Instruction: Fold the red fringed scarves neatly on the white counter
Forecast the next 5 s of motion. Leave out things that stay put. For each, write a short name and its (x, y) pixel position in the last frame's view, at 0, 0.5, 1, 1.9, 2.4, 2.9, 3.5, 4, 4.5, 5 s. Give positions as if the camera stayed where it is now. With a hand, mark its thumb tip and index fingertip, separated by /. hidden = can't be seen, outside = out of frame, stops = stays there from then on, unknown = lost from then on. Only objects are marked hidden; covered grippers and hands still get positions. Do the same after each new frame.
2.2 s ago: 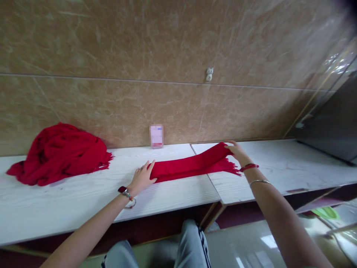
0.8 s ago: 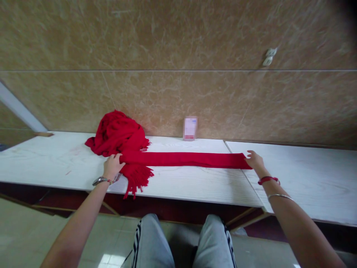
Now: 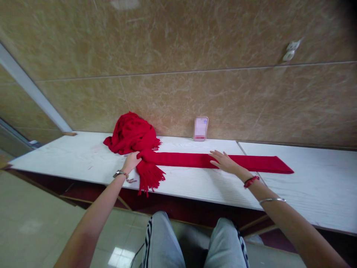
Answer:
left hand: (136, 160)/(137, 156) (121, 161)/(123, 152) (110, 165)/(116, 162) (154, 167)/(157, 162) (170, 169)/(170, 164) (167, 167)/(169, 169) (167, 170)/(167, 171) (190, 168)/(194, 162) (190, 169)/(196, 166) (189, 171)/(196, 168)
right hand: (213, 163)/(209, 158) (192, 168)/(187, 160) (193, 172)/(188, 163) (187, 168)/(183, 165) (190, 164)/(186, 163) (191, 169)/(188, 171) (191, 170)/(187, 168) (207, 168)/(201, 164) (212, 167)/(208, 168) (217, 170)/(209, 168)

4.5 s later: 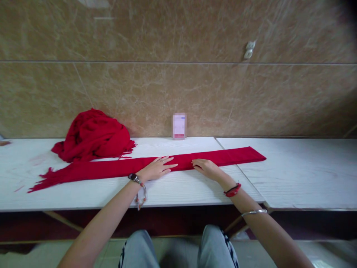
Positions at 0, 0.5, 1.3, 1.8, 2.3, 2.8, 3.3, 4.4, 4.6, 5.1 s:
left hand: (171, 171)/(178, 166) (170, 173)/(178, 169) (198, 169)/(205, 165) (199, 168)/(204, 166) (199, 165)/(205, 163) (202, 170)/(208, 165) (202, 171)/(208, 168) (203, 171)/(208, 163) (202, 169)/(206, 162) (204, 173)/(209, 166)
right hand: (195, 166)/(192, 167) (201, 169)/(192, 167) (224, 168)/(215, 162) (227, 158)/(222, 151) (248, 152)/(245, 145) (253, 157)/(245, 153) (237, 159)/(230, 152) (224, 161)/(217, 156) (239, 159)/(232, 156) unknown

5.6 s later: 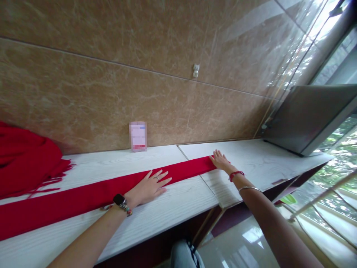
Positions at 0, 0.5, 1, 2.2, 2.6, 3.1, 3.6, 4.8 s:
red fringed scarf: (118, 188) (117, 192) (113, 194) (120, 194) (123, 193) stops
left hand: (167, 191)/(173, 180) (128, 202)/(136, 187) (70, 222)/(84, 200) (16, 237)/(35, 231) outside outside outside (28, 229)/(46, 207)
right hand: (207, 158)/(207, 153) (160, 180)/(158, 170) (124, 195)/(120, 183) (120, 206)/(118, 209) (115, 204)/(115, 206) (53, 228)/(54, 231) (53, 226)/(48, 234) (48, 228)/(58, 203)

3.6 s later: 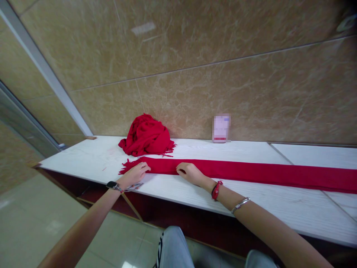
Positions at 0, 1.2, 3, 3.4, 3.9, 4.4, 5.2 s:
left hand: (144, 171)/(150, 170) (168, 168)/(171, 161) (252, 169)/(252, 159) (255, 176)/(260, 167) (258, 177)/(259, 175) (252, 174)/(258, 176) (250, 180)/(263, 183)
right hand: (179, 171)/(177, 174) (178, 171)/(178, 160) unknown

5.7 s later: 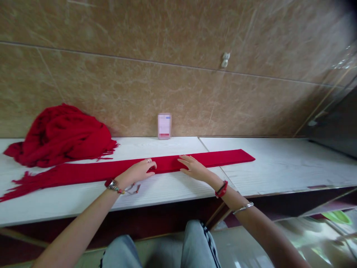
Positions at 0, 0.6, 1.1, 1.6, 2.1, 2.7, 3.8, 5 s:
left hand: (153, 172)/(155, 171) (142, 172)/(148, 173) (121, 175)/(127, 174) (105, 179)/(113, 179) (96, 182)/(102, 183) (93, 176)/(93, 167) (110, 170)/(112, 160) (172, 166)/(175, 158)
right hand: (181, 169)/(177, 160) (166, 170)/(165, 173) (149, 174)/(146, 170) (143, 176)/(142, 179) (121, 181)/(115, 179) (101, 183)/(103, 170) (137, 171)/(137, 159) (228, 158)/(223, 157)

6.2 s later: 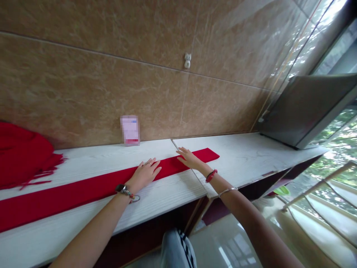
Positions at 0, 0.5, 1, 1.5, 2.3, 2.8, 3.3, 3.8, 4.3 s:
red fringed scarf: (113, 184) (108, 186) (107, 187) (110, 186) (110, 178) (117, 176) (117, 176) (110, 178) (96, 182)
left hand: (160, 169)/(161, 162) (100, 189)/(106, 177) (101, 189)/(106, 179) (101, 190)/(106, 179) (111, 176)/(116, 168) (173, 169)/(178, 164) (174, 168)/(179, 163) (156, 174)/(158, 166) (134, 163)/(139, 158)
right hand: (178, 159)/(176, 153) (165, 166)/(163, 162) (168, 164)/(166, 158) (173, 164)/(171, 161) (183, 151)/(182, 144) (199, 142)/(199, 140) (208, 142)/(208, 143) (204, 129)/(202, 129) (133, 166)/(131, 161)

